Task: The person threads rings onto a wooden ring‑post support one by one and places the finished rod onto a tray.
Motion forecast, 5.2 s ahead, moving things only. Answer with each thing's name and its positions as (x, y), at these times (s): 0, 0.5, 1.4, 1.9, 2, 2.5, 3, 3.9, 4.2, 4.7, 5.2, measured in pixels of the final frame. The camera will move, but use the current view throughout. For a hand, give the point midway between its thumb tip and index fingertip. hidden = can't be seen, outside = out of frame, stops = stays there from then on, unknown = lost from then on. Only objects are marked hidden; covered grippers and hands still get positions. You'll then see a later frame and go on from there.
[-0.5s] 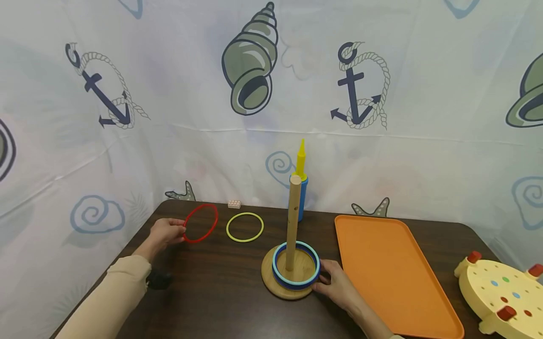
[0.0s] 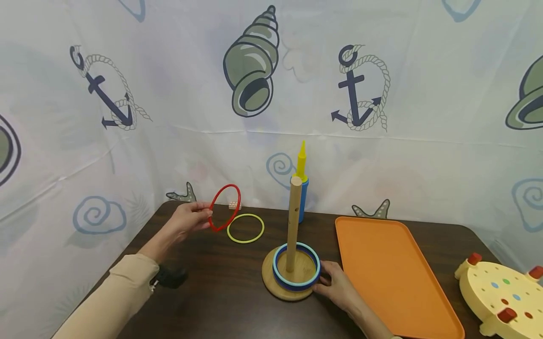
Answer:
red ring: (225, 208) (258, 192) (299, 234) (298, 256) (297, 258) (297, 262) stops
left hand: (205, 210) (238, 192) (274, 224) (274, 242) (274, 243) (273, 246) (270, 242) (223, 226) (222, 228) (221, 229) (220, 232)

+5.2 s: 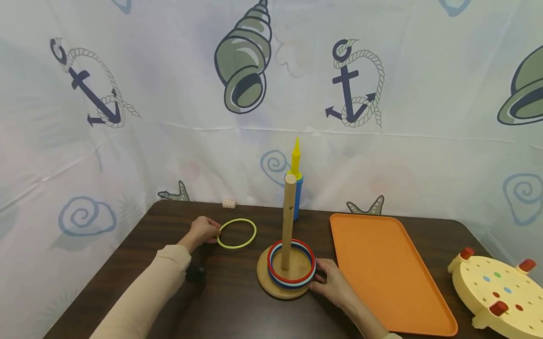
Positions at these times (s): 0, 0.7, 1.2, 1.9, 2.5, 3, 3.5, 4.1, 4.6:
yellow ring: (237, 234) (241, 216) (256, 202) (277, 195) (293, 227) (293, 247) (293, 257) stops
left hand: (213, 231) (220, 217) (237, 202) (256, 194) (267, 218) (268, 235) (269, 242) stops

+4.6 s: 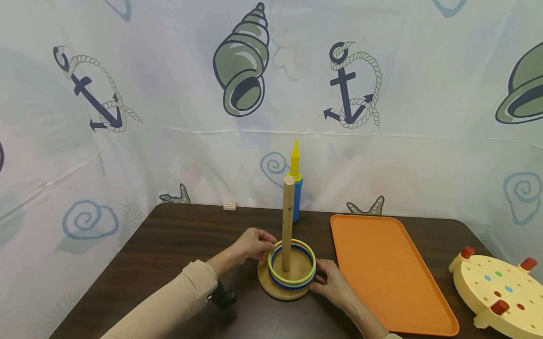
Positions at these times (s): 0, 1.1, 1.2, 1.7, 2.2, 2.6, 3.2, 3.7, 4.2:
orange tray: (388, 271) (388, 271) (388, 271) (388, 271) (388, 271) (388, 271) (385, 269) (374, 272) hidden
left hand: (268, 245) (276, 231) (281, 235) stops
right hand: (301, 275) (300, 275) (300, 275) (319, 265) (380, 237) (406, 240) (414, 254) (401, 260) unknown

